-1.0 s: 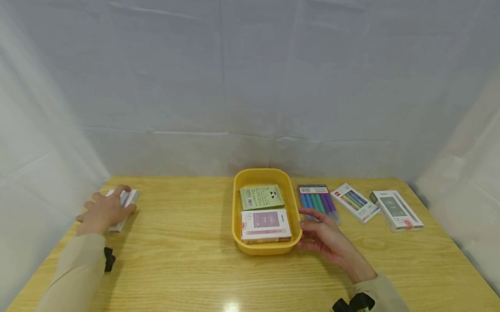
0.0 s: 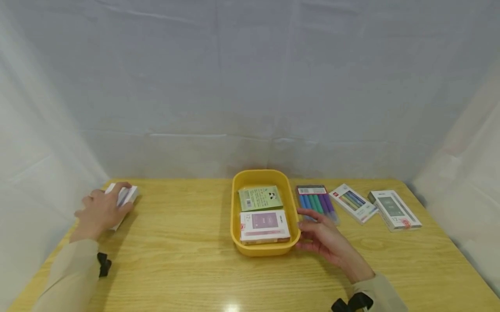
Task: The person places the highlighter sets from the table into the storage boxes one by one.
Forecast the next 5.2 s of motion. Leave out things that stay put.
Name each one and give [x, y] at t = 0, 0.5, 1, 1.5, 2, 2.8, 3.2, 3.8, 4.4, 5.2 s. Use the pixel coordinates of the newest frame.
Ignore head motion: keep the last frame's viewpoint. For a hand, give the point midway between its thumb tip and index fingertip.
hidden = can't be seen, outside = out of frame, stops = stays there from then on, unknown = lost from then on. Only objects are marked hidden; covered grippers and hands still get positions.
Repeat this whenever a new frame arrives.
white highlighter box with light blue panel: [116, 205] [125, 195] [133, 188] [140, 184] [149, 182] [165, 182] [173, 183] [184, 183] [198, 183] [216, 185]
left hand: [130, 192] [137, 186] [144, 182] [153, 180] [160, 180] [176, 182] [181, 184] [193, 185] [206, 186] [222, 191]

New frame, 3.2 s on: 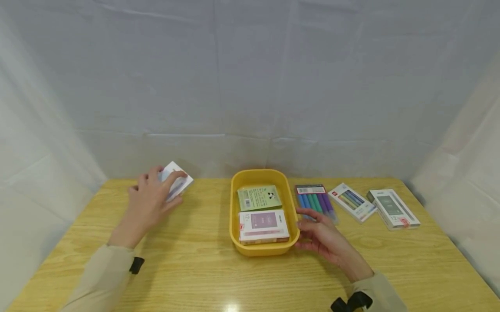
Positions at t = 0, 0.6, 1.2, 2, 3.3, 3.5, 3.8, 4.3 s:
white highlighter box with light blue panel: [171, 183] [182, 183] [197, 183] [215, 185] [245, 180] [248, 181] [255, 182] [260, 186]
left hand: [179, 184] [192, 185] [204, 186] [221, 191] [250, 187] [254, 189] [260, 191] [266, 193]

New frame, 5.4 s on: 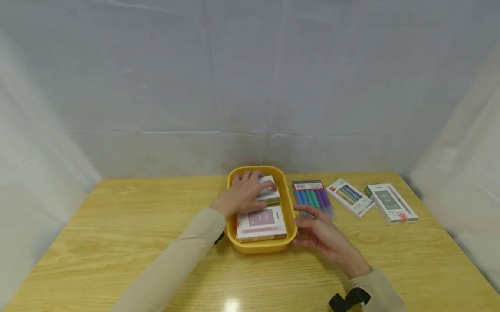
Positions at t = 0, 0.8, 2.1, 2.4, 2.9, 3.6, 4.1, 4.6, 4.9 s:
clear pack of blue, green and purple highlighters: [312, 198] [312, 198] [312, 198] [312, 198] [312, 198] [312, 198] [313, 201] [314, 202] [319, 207]
left hand: [265, 195] [253, 184] [223, 202] [224, 203] [223, 203] stops
right hand: [286, 212] [285, 212] [285, 212] [285, 212] [284, 211] [291, 208] [295, 202] [300, 205] [307, 215]

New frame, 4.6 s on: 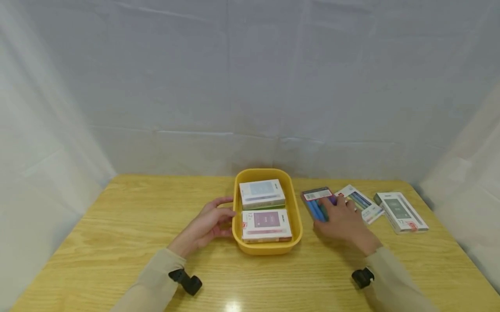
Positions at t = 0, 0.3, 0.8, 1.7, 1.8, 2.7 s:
clear pack of blue, green and purple highlighters: [322, 206] [328, 212] [329, 214] [332, 215] [332, 216] [328, 198]
right hand: [308, 209] [315, 219] [317, 215] [323, 220] [323, 219] [322, 204]

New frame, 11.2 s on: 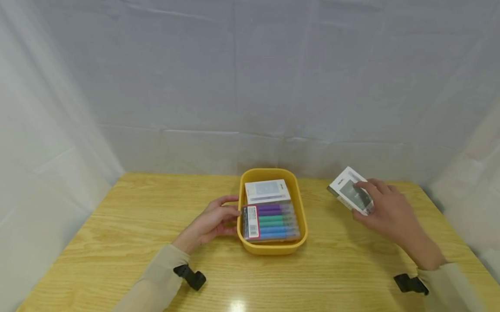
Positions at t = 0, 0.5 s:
white highlighter box with dark green panel: [355, 192] [326, 193]
right hand: [346, 198] [319, 198]

